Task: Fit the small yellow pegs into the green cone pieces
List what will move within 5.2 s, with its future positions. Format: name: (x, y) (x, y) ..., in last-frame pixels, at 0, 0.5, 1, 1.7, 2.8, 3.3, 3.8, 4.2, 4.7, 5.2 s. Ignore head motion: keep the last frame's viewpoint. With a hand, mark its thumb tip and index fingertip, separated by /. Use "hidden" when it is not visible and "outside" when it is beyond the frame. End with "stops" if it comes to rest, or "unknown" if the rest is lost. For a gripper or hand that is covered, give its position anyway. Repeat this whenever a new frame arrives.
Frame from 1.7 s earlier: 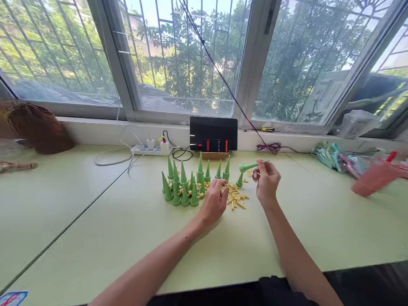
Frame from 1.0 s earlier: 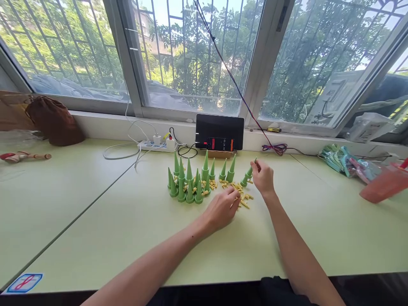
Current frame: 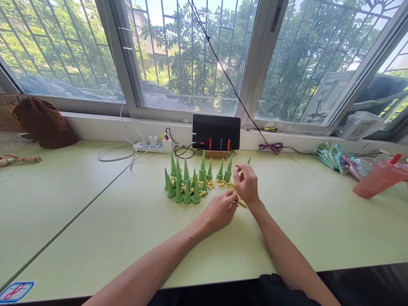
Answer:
green plastic cone: hidden hidden hidden (234, 155) (223, 183) (228, 188) (228, 187) (229, 187) (222, 180) (224, 181)
left hand: (237, 201)/(237, 207) (237, 203)/(237, 210) (237, 205)/(238, 211) (238, 204)/(239, 209) (228, 188)/(226, 184) (232, 196)/(229, 190) (231, 194)/(231, 188) (230, 193)/(234, 188) (223, 187)/(224, 180) (223, 187)/(223, 182)
right hand: (236, 170)/(234, 168) (229, 176)/(227, 167) (231, 178)/(224, 166) (233, 171)/(228, 157) (226, 179)/(220, 179) (229, 176)/(226, 170) (230, 175)/(227, 169) (230, 175)/(229, 172) (231, 177)/(228, 181) (232, 187)/(229, 188)

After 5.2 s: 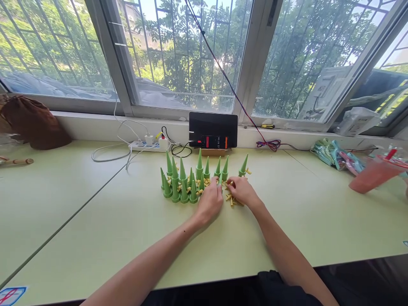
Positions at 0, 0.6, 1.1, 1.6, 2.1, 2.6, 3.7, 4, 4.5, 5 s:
green plastic cone: (221, 179) hidden hidden (221, 193) (221, 193) (221, 193) (221, 193) (221, 193) (219, 192) (221, 181)
left hand: (221, 186)/(221, 180) (225, 191)/(224, 191) (223, 186)/(221, 190) (217, 177)/(220, 179) (220, 176)/(220, 177) (220, 175)/(220, 182) (223, 182)/(223, 190) (225, 190)/(224, 195) (224, 194)/(222, 188) (218, 184)/(219, 182)
right hand: (229, 185)/(227, 187) (230, 188)/(229, 189) (230, 185)/(230, 188) (223, 179)/(223, 183) (222, 180)/(223, 183) (222, 178)/(221, 179) (225, 173)/(225, 177) stops

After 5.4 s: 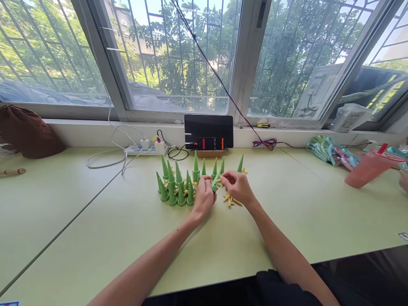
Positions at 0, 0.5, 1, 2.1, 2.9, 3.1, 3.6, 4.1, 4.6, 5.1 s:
left hand: (210, 180)/(213, 180) (212, 179)/(214, 178) (214, 179)/(214, 177) (217, 180)/(213, 175) stops
right hand: (221, 178)/(221, 182) (220, 180)/(220, 182) (221, 179)/(221, 178) (219, 179)/(221, 184) (219, 179)/(226, 190) (219, 178)/(227, 190) (219, 177)/(223, 187) (220, 178)/(221, 184) stops

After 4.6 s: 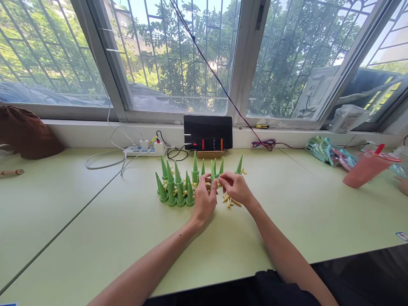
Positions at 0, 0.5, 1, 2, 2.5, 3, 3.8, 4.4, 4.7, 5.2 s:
right hand: (219, 179)/(220, 184) (220, 179)/(220, 184) (219, 178)/(221, 182) (221, 174)/(224, 183) (219, 179)/(221, 182) (220, 179)/(224, 185) (221, 177)/(229, 188) (221, 180)/(223, 186) (221, 178)/(227, 188) (222, 175)/(227, 188)

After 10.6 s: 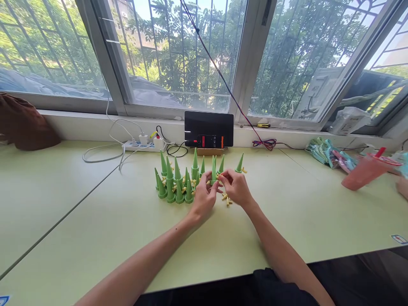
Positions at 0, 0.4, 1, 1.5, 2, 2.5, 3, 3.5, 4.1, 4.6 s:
green plastic cone: (214, 173) (214, 172) (213, 173) (214, 186) (216, 192) (217, 193) (217, 191) stops
left hand: (221, 180)/(216, 173) (220, 181)/(215, 174) (221, 181)/(214, 173) (219, 186)/(219, 178) (220, 193)/(218, 194) (222, 190)/(222, 193) (221, 189)/(221, 193) (219, 185)/(221, 182) (217, 187)/(220, 185) (218, 188)/(218, 189)
right hand: (220, 176)/(221, 181) (219, 175)/(222, 182) (220, 174)/(220, 180) (225, 183)/(222, 185) (229, 190)/(226, 192) (229, 192)/(227, 194) (227, 192)/(229, 194) (223, 179)/(224, 184) (220, 177)/(221, 183) (225, 177)/(224, 182)

